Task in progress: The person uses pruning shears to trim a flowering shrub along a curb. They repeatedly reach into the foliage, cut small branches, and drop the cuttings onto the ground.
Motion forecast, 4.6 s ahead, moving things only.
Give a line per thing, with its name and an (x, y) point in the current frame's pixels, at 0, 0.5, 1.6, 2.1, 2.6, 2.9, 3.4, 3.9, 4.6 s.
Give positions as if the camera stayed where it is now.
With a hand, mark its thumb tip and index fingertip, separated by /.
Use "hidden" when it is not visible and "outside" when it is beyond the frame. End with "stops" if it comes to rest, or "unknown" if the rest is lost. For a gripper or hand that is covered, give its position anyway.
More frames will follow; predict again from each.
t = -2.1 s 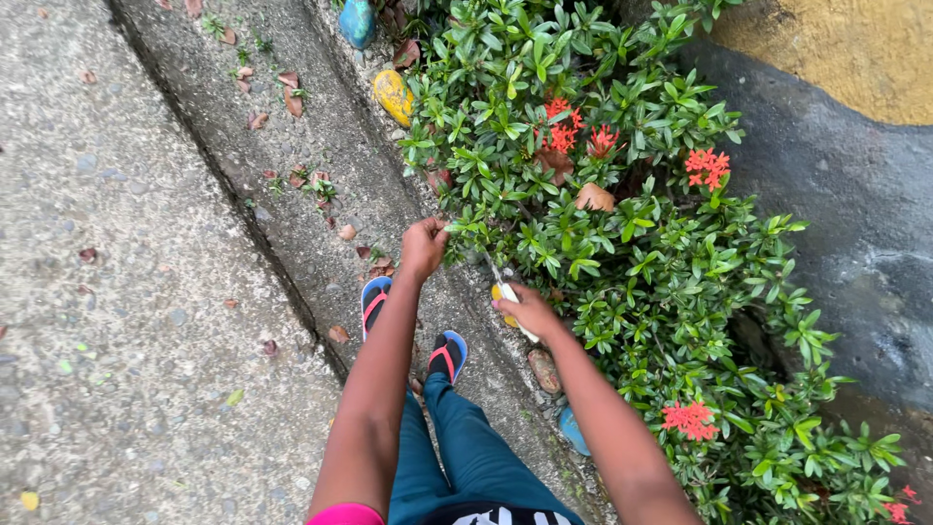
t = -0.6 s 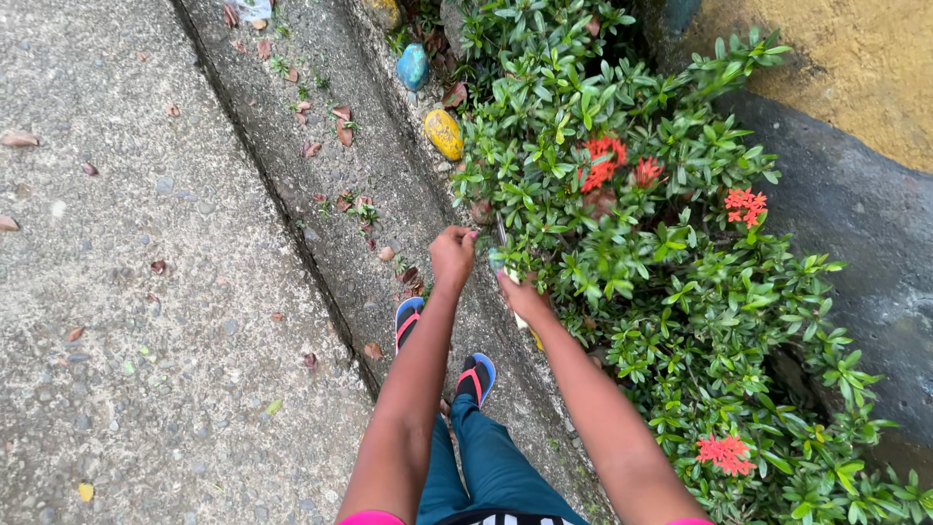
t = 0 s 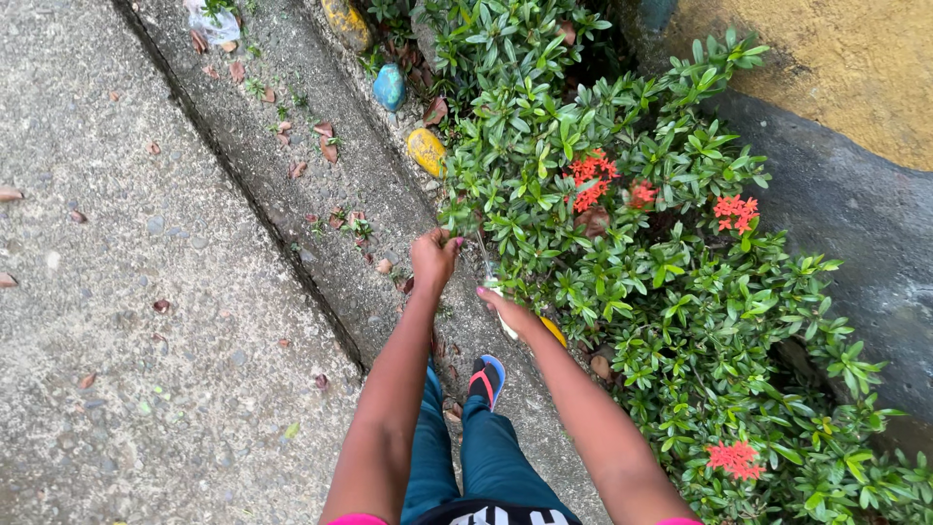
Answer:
white-handled pruning shears: (493, 286) (491, 310) (501, 300) (498, 296) (489, 297) (487, 329) (465, 279) (455, 197) (397, 82)
small green leafy sprig: (455, 229) (426, 244) (432, 227) (423, 237) (414, 247) (408, 253) (354, 224) hidden hidden
left hand: (458, 240)/(456, 239) (433, 247)/(424, 244) (442, 229)/(431, 229) (478, 235)/(466, 229) (461, 250)/(452, 246) (422, 252)/(413, 247) (374, 221)/(348, 207) (358, 184)/(351, 180) (289, 57)/(286, 56)
right hand: (480, 293)/(480, 292) (478, 318)/(476, 312) (487, 304)/(490, 301) (484, 300)/(490, 295) (475, 301)/(476, 307) (474, 340)/(472, 328) (449, 297)/(455, 273) (439, 204)/(439, 202) (380, 77)/(385, 97)

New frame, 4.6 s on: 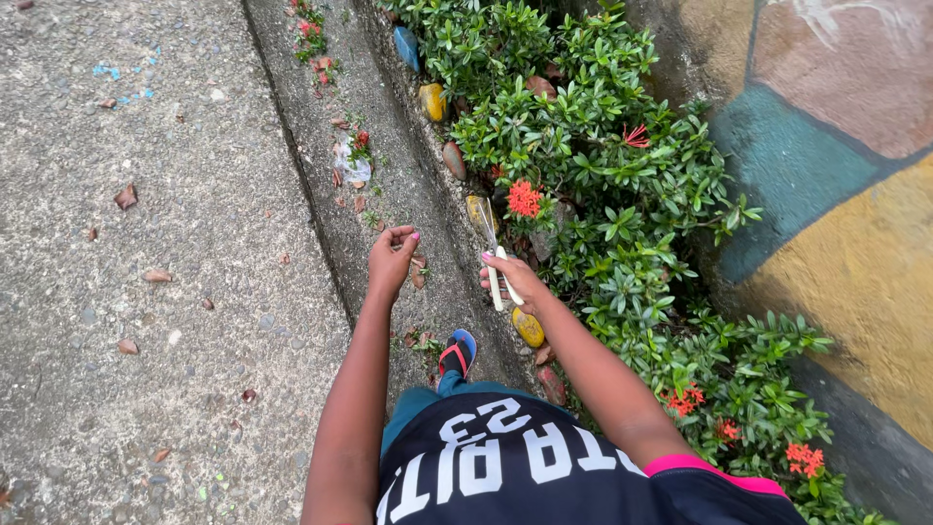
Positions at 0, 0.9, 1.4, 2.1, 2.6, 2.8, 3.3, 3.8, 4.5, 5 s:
white-handled pruning shears: (497, 260) (480, 230) (484, 258) (478, 212) (506, 253) (496, 242) (489, 225) (491, 229) (429, 162) (398, 37)
small green leafy sprig: hidden (451, 179) (433, 179) (451, 175) hidden hidden hidden hidden hidden hidden
left hand: (416, 236)/(411, 231) (458, 180)/(455, 175) (433, 181)/(430, 167) (457, 180)/(453, 177) (482, 196)/(472, 176) (479, 186)/(476, 183) (467, 185)/(465, 185) (455, 184)/(450, 187) (355, 118)/(346, 110) (340, 3)/outside
right hand: (485, 257)/(483, 266) (470, 232)/(466, 234) (473, 262)/(470, 265) (463, 209)/(467, 226) (493, 257)/(503, 258) (481, 237)/(485, 243) (476, 224)/(483, 234) (481, 230)/(493, 234) (414, 162)/(418, 164) (384, 32)/(388, 46)

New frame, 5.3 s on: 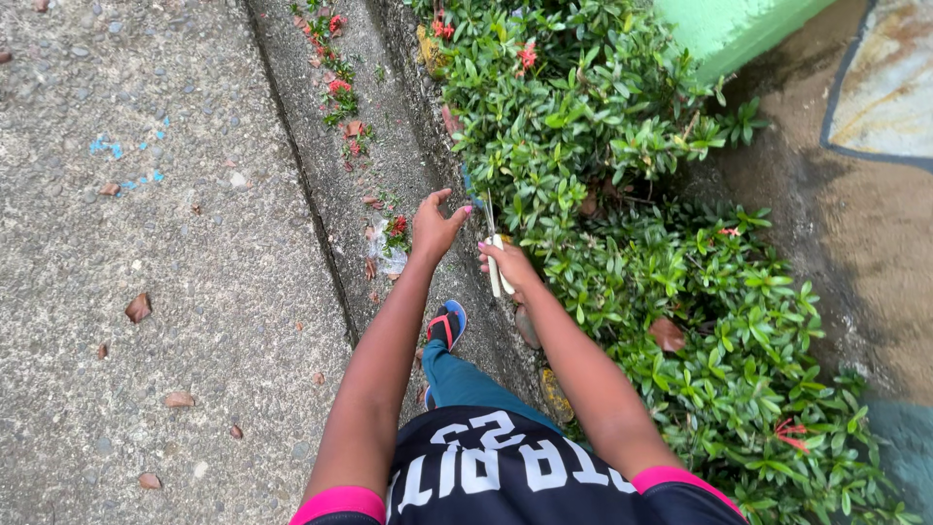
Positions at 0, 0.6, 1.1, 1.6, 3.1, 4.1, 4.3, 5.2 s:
left hand: (468, 210)/(445, 191) (465, 186)/(461, 178) (457, 189)/(460, 191) (467, 192)/(467, 189) (473, 185)/(465, 170) (461, 199)/(463, 196) stops
right hand: (481, 244)/(481, 248) (471, 255)/(475, 255) (475, 255)/(480, 263) (480, 253)/(486, 255) (476, 240)/(479, 249) (477, 251)/(482, 258) (481, 255)/(499, 250) (469, 241)/(454, 244)

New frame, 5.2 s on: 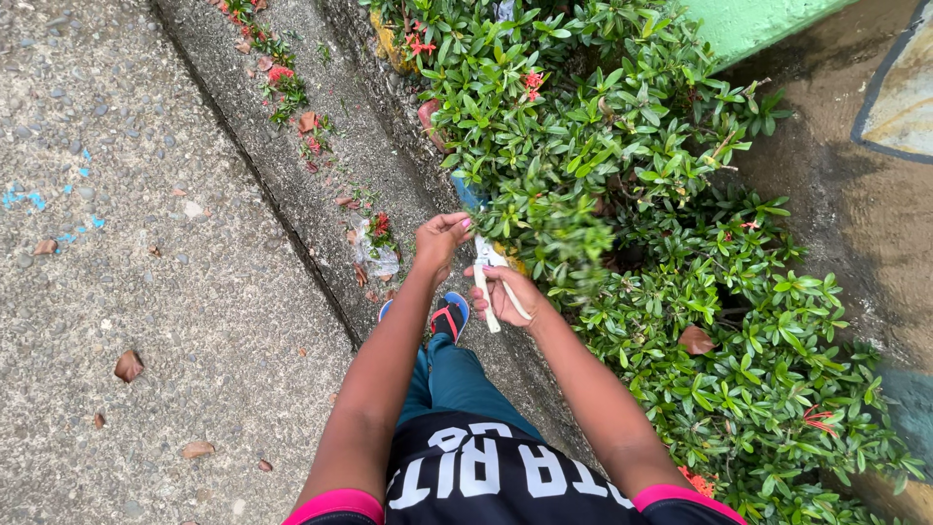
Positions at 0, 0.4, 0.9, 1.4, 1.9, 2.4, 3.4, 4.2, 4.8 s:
white-handled pruning shears: (491, 270) (487, 265) (494, 250) (477, 229) (491, 265) (477, 253) (461, 208) (459, 202) (449, 198)
left hand: (464, 224)/(465, 218) (462, 235)/(463, 228) (476, 184)/(457, 161) (448, 186)/(446, 186) (461, 195)/(444, 157) (451, 215)/(452, 215) (441, 145)/(441, 140) (423, 140)/(411, 119) (393, 161)/(391, 157)
right hand: (484, 272)/(468, 276) (474, 268)/(469, 269) (480, 256)/(478, 241) (460, 231)/(467, 251) (477, 269)/(481, 261) (461, 256)/(471, 248) (447, 206)/(445, 210) (444, 200)/(441, 201) (433, 198)/(435, 202)

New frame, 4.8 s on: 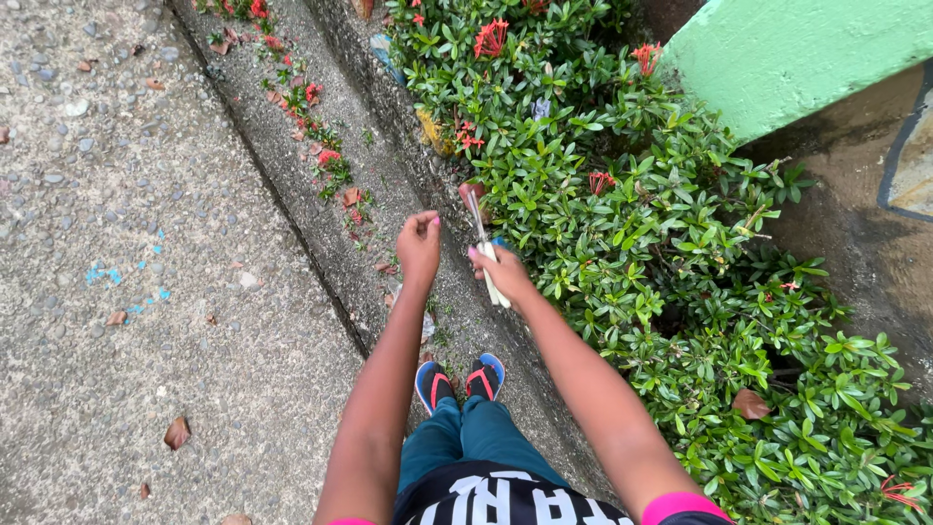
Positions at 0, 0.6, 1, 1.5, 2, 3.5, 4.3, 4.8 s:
white-handled pruning shears: (487, 254) (501, 322) (574, 359) (563, 333) (568, 366) (564, 370) (585, 357) (573, 398)
left hand: (436, 220)/(434, 216) (425, 265)/(427, 260) (546, 295)/(524, 265) (544, 298)/(539, 297) (529, 317)/(517, 294) (543, 322)/(538, 316) (549, 334)/(546, 332) (516, 349)/(512, 345)
right hand: (472, 253)/(473, 257) (483, 327)/(489, 301) (564, 360)/(555, 346) (549, 332)/(545, 339) (557, 370)/(551, 370) (554, 379)/(557, 371) (569, 360)/(569, 366) (561, 410)/(552, 396)

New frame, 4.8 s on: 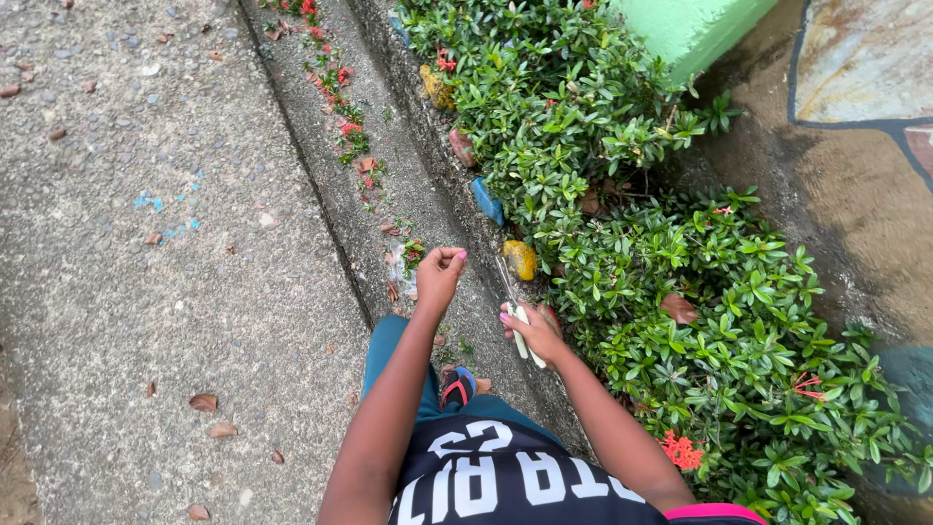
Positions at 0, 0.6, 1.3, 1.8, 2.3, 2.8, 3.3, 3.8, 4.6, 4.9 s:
white-handled pruning shears: (518, 311) (480, 322) (486, 376) outside outside outside outside outside outside outside
left hand: (463, 255)/(462, 254) (437, 277)/(438, 275) (488, 364)/(496, 350) outside outside outside outside outside outside outside
right hand: (503, 317)/(500, 310) (467, 324)/(462, 318) (468, 388)/(484, 353) outside outside outside outside outside outside outside

